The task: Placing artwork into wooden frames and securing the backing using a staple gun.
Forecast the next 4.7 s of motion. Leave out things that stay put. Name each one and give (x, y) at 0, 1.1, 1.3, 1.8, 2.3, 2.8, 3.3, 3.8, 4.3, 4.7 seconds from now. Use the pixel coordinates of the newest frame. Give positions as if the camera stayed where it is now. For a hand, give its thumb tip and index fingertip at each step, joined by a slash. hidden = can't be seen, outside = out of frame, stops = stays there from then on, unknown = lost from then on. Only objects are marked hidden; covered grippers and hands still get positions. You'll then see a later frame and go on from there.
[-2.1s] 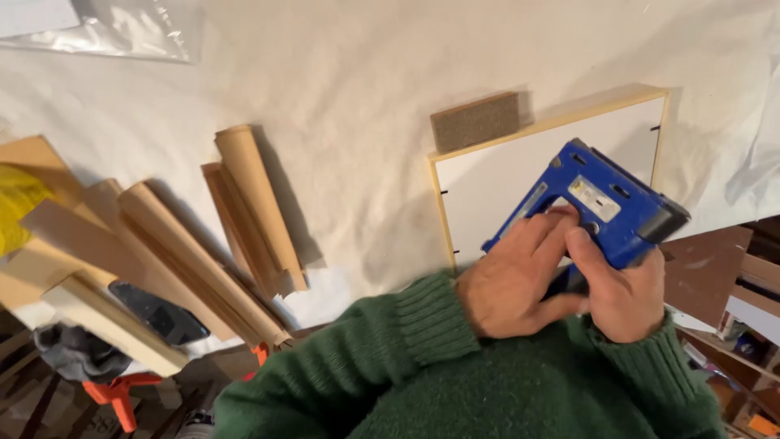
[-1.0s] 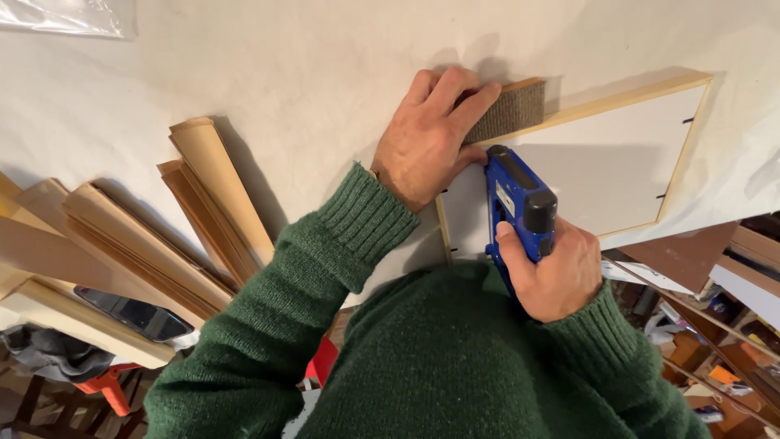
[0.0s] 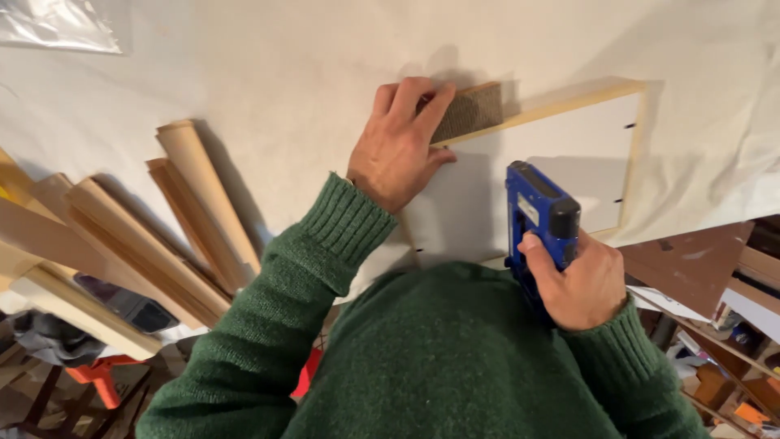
blue staple gun: (540, 229) (571, 185) (573, 185) (582, 196) (632, 220) (483, 206) (338, 235) (351, 220) (355, 218) (397, 211)
small gray-brown block: (463, 112) (550, 93) (552, 93) (552, 88) (377, 178) (377, 264) (361, 262) (369, 253) (376, 245) (421, 247)
left hand: (449, 160)/(449, 84) (534, 139)/(569, 61) (536, 138)/(571, 59) (533, 122)/(565, 59) (389, 180)/(322, 143) (376, 280)/(344, 266) (365, 276)/(316, 247) (374, 269)/(333, 235) (377, 258)/(337, 227) (421, 261)/(380, 231)
right hand: (528, 239)/(534, 232) (556, 208)/(574, 206) (558, 208)/(574, 208) (575, 200)/(580, 201) (641, 226)/(617, 216) (494, 231)/(481, 202) (356, 245)/(340, 223) (366, 226)/(354, 202) (365, 222)/(358, 198) (415, 219)/(398, 199)

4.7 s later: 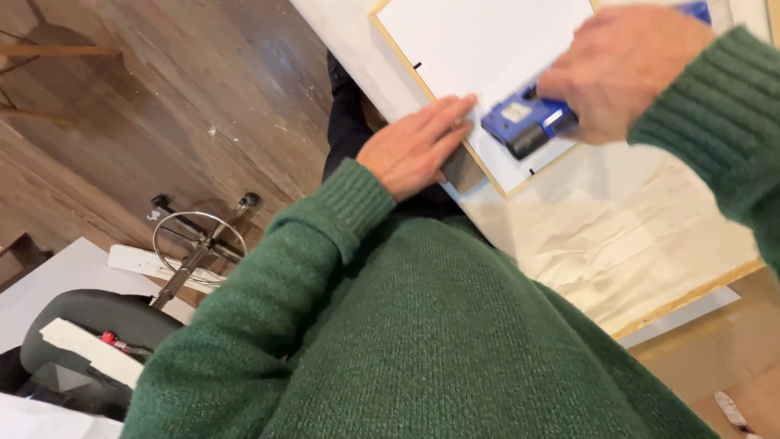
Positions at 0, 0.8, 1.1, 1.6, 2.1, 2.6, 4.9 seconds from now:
blue staple gun: (555, 104) (545, 132) (545, 132) (552, 131) (630, 126) (652, 252) (631, 300)
small gray-brown block: (458, 165) (464, 175) (466, 175) (468, 176) (492, 185) (381, 14) hidden
wooden frame with white backing and pink finger painting: (497, 67) (497, 67) (497, 67) (497, 67) (497, 67) (497, 67) (591, 69)
left hand: (434, 178)/(464, 115) (441, 193)/(479, 140) (440, 193)/(479, 141) (441, 192)/(480, 140) (459, 190)/(477, 172) (350, 48)/(351, 1) outside
right hand: (564, 123)/(574, 96) (554, 160)/(561, 127) (556, 160)/(563, 130) (565, 154)/(570, 131) (619, 165)/(645, 128) (658, 242)/(648, 240) (469, 192)/(471, 181)

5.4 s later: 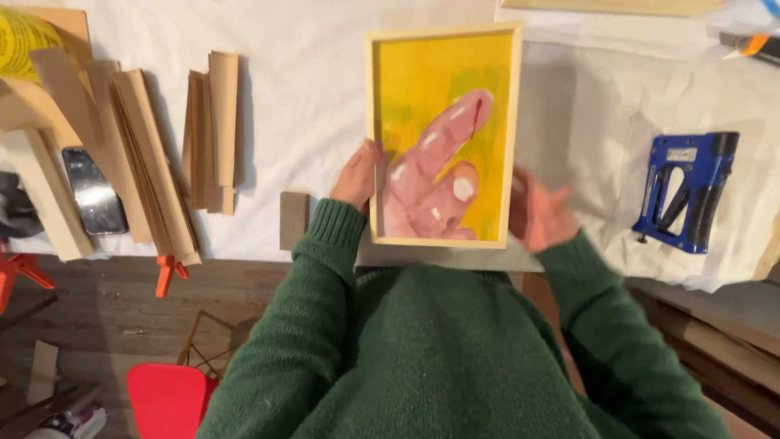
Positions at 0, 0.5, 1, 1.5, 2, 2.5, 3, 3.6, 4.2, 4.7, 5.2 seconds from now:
wooden frame with white backing and pink finger painting: (442, 138) (450, 141) (442, 138) (423, 127) (431, 36) (420, 2) outside outside outside outside outside
left hand: (368, 144)/(388, 142) (364, 128)/(389, 143) (360, 127)/(374, 129) (341, 119)/(364, 117) (340, 91)/(345, 44) (352, 62)/(359, 36) outside outside outside outside outside
right hand: (565, 190)/(501, 169) (531, 119)/(489, 109) (521, 109)/(482, 103) (494, 106)/(474, 103) (552, 79)/(528, 66) outside outside outside outside outside (392, 131)/(386, 109)

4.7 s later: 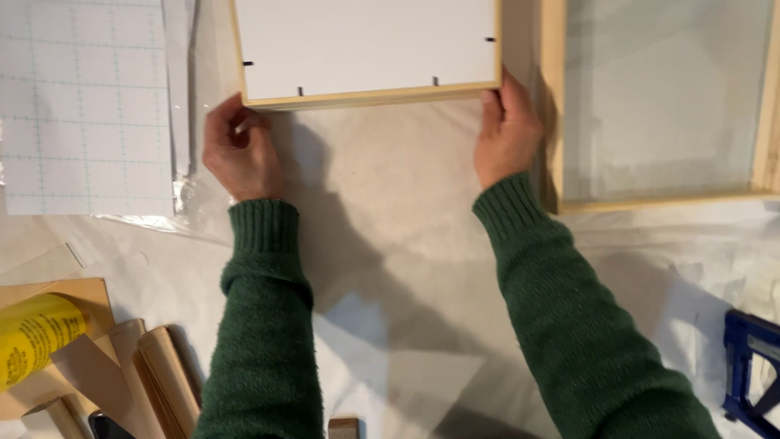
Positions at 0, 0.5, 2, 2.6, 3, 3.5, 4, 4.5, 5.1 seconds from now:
blue staple gun: (753, 366) (753, 366) (753, 366) (753, 366) (753, 366) (753, 366) (724, 335) (607, 348) (472, 380)
small gray-brown block: (344, 429) (344, 429) (344, 429) (344, 429) (344, 429) outside (339, 419) (394, 382) (402, 383)
wooden frame with white backing and pink finger painting: (368, 27) (336, 39) (336, 39) hidden hidden hidden hidden hidden hidden
left hand: (249, 123)/(240, 97) (247, 263)/(236, 251) outside outside outside outside outside outside/(361, 404) outside/(384, 394)
right hand: (486, 90)/(497, 59) (457, 415)/(445, 384) unknown

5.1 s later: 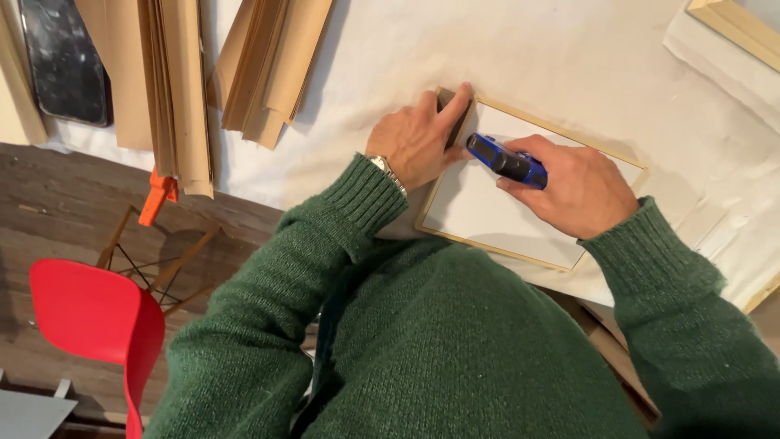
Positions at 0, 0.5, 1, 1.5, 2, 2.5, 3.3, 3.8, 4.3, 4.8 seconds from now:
blue staple gun: (508, 162) (504, 160) (502, 165) (491, 205) (486, 203) (482, 204) (524, 208) (498, 175) (574, 153) (635, 166)
small gray-brown block: (453, 117) (455, 115) (451, 123) (436, 154) (435, 154) (432, 158) (623, 184) (610, 158) (596, 151) (589, 151)
left hand: (473, 157)/(465, 81) (470, 154)/(466, 85) (468, 159)/(464, 93) (452, 195)/(452, 122) (450, 191)/(451, 124) (446, 198)/(449, 126) (530, 245)/(485, 234) (489, 167)/(490, 174) (556, 182)/(549, 165) (619, 170)/(613, 150)
right hand: (501, 187)/(507, 149) (502, 184)/(506, 151) (502, 182)/(509, 153) (489, 228)/(491, 193) (486, 227)/(490, 191) (485, 224)/(490, 193) (694, 153)/(668, 128) (630, 164)/(679, 149) (627, 172)/(665, 160) (616, 176)/(675, 160)

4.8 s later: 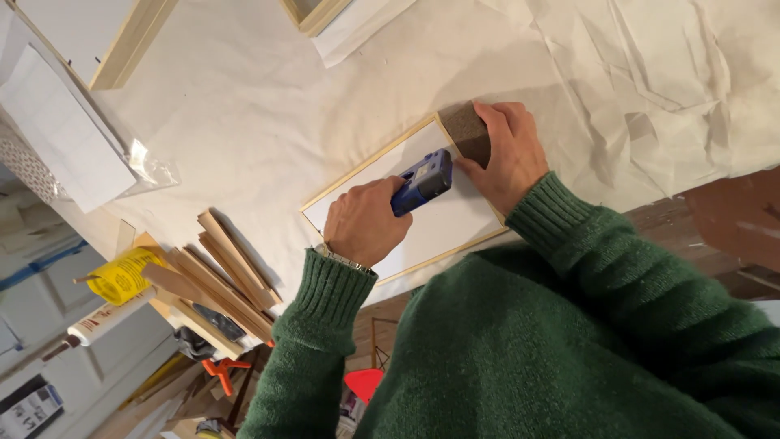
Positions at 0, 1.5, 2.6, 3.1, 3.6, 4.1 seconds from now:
blue staple gun: (417, 187) (422, 190) (435, 233) (435, 234) (433, 235) (431, 239)
small gray-brown block: (468, 134) (467, 139) (478, 181) (480, 183) stops
left hand: (399, 214)/(403, 188) (409, 213)/(405, 198) (433, 258)/(424, 239) (435, 260)/(424, 241) (436, 259)/(424, 246) (432, 259)/(419, 256)
right hand: (462, 164)/(479, 103) (465, 167)/(476, 110) (475, 211)/(479, 153) stops

